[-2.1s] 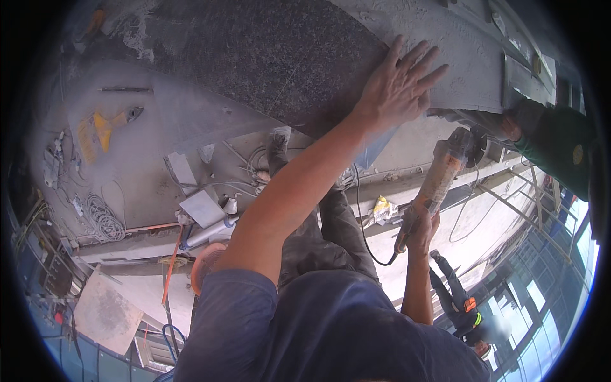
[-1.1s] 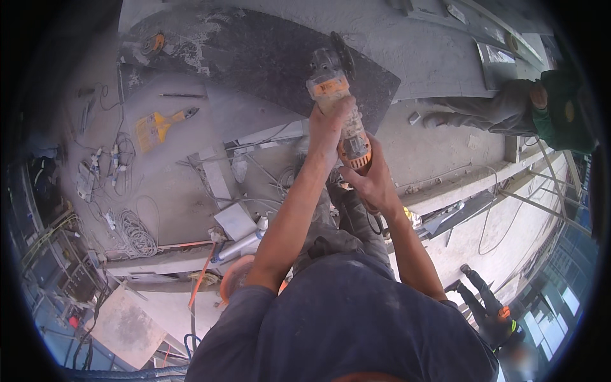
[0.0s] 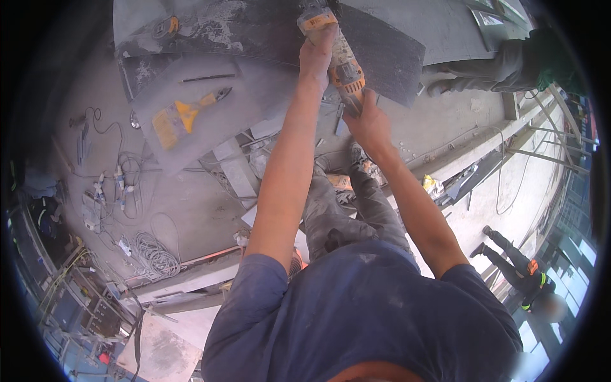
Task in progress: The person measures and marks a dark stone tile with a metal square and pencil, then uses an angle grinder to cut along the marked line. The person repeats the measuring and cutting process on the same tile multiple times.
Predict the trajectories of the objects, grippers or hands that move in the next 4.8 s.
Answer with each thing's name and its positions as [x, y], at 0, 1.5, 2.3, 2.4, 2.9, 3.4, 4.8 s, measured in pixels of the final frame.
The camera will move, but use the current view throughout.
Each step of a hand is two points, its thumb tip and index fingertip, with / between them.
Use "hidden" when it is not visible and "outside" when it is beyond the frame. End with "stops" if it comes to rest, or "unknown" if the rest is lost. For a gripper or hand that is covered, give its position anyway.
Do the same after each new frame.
orange angle grinder: [338, 55] [363, 48] [364, 52] [365, 50] [359, 48] stops
left hand: [332, 28]/[331, 27] [344, 16]/[335, 25] [350, 18]/[336, 29] [347, 17]/[341, 26] [348, 19]/[343, 28] stops
right hand: [346, 112]/[363, 94] [381, 105]/[392, 91] [383, 108]/[392, 95] [383, 107]/[392, 94] [376, 109]/[388, 93] [378, 107]/[389, 91] [373, 107]/[385, 89]

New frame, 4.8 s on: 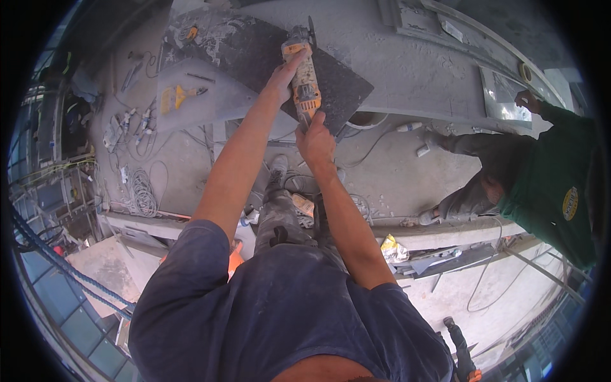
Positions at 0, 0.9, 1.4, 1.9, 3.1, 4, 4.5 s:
orange angle grinder: [303, 78] [257, 108] [212, 149] [210, 148] [408, 120] [421, 149] [421, 117]
left hand: [301, 52]/[303, 61] [246, 86]/[257, 81] [194, 137]/[210, 126] [192, 138]/[208, 129] [296, 84]/[293, 65] [277, 26]/[265, 15] [272, 30]/[263, 17]
right hand: [298, 132]/[317, 120] [312, 107]/[319, 91] [313, 106]/[320, 89] [332, 48]/[338, 39] [387, 158]/[394, 155] [383, 171]/[384, 172] [382, 145]/[387, 144]

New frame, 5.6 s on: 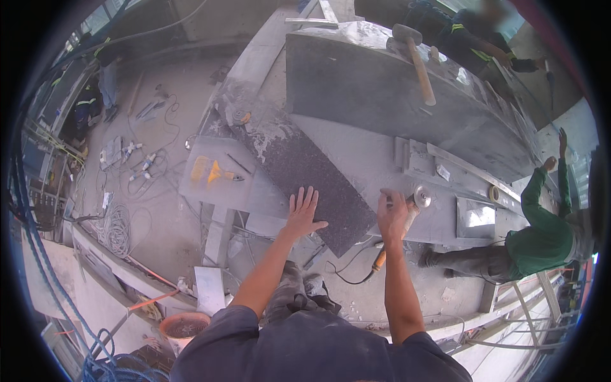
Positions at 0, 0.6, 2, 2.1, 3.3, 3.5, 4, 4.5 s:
L-shaped metal square: [317, 22] hidden [323, 203] [330, 211] [330, 221] stops
left hand: [325, 225]/[314, 192] [332, 229]/[320, 196] [317, 173]/[315, 178] [334, 189]/[327, 186] [326, 198]/[330, 161] [326, 203]/[331, 166] [324, 205]/[324, 167] [328, 206]/[330, 171]
right hand: [384, 197]/[384, 191] [282, 41]/[291, 20] [314, 250]/[308, 246] [301, 249]/[297, 250] [330, 260]/[324, 256] [332, 263]/[331, 259] stops

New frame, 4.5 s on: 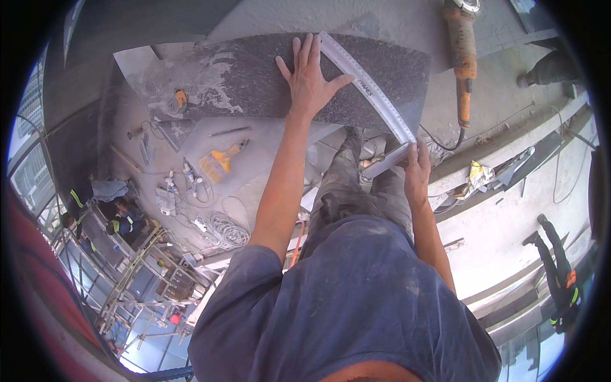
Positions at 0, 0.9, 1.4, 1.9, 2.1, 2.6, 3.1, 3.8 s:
L-shaped metal square: [374, 95] [377, 95] [377, 99] [376, 103] [375, 102] [379, 98] [387, 101] [390, 99]
left hand: [354, 81]/[315, 39] [360, 80]/[324, 34] [360, 80]/[323, 38] [369, 92]/[321, 36] unknown
right hand: [414, 145]/[410, 135] [413, 147]/[410, 137] [410, 145]/[408, 134] [409, 144]/[407, 134] [409, 143]/[408, 133] [427, 143]/[436, 129] unknown

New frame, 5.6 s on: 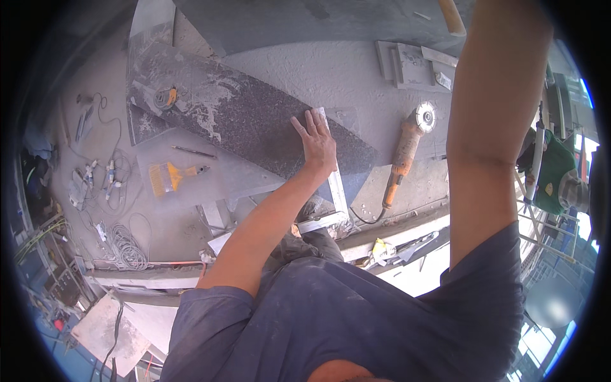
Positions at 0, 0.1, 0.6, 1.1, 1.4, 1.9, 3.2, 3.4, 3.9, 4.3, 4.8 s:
thin pointed metal marking blade: hidden [442, 57] [357, 206] [350, 190] [349, 188] [342, 171] [364, 177] [358, 176] [364, 154] [381, 204] [363, 169]
left hand: [328, 162]/[320, 118] [329, 168]/[318, 117] [323, 164]/[313, 111] [323, 163]/[312, 112] [318, 158]/[312, 113] [316, 153]/[314, 112] [325, 169]/[315, 114] [325, 169]/[315, 116] [326, 163]/[316, 113] stops

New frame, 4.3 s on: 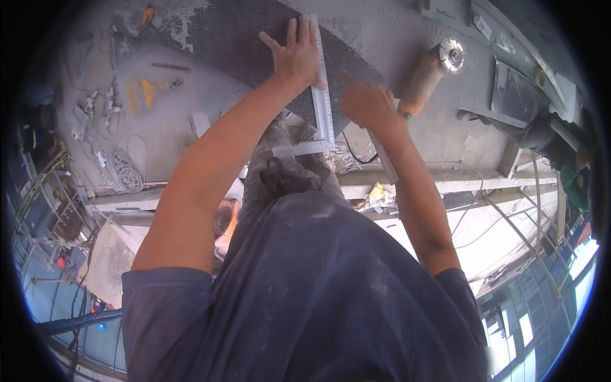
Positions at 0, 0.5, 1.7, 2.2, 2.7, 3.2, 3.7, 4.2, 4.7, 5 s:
L-shaped metal square: [322, 95] [322, 94] [324, 103] [323, 101] [309, 107] [187, 101] [139, 104] [136, 89] [130, 93] [132, 95]
thin pointed metal marking blade: [376, 141] [362, 95] [369, 178] [355, 180] [327, 188] [276, 140] [171, 92] [165, 84] [159, 84] [153, 90]
left hand: [318, 85]/[309, 23] [319, 83]/[312, 24] [317, 83]/[309, 18] [317, 80]/[309, 21] [306, 149]/[286, 115] [252, 140]/[245, 126] [190, 111]/[176, 103] [182, 100]/[164, 92] [173, 98]/[149, 97] [191, 89]/[175, 77]
right hand: [348, 93]/[344, 82] [334, 44]/[327, 28] [346, 129]/[336, 114] [339, 149]/[355, 147] [312, 163]/[320, 164] [273, 97]/[271, 99] [177, 81]/[182, 74] [290, 103]/[289, 96] [353, 115]/[369, 102] [381, 126]/[406, 122]

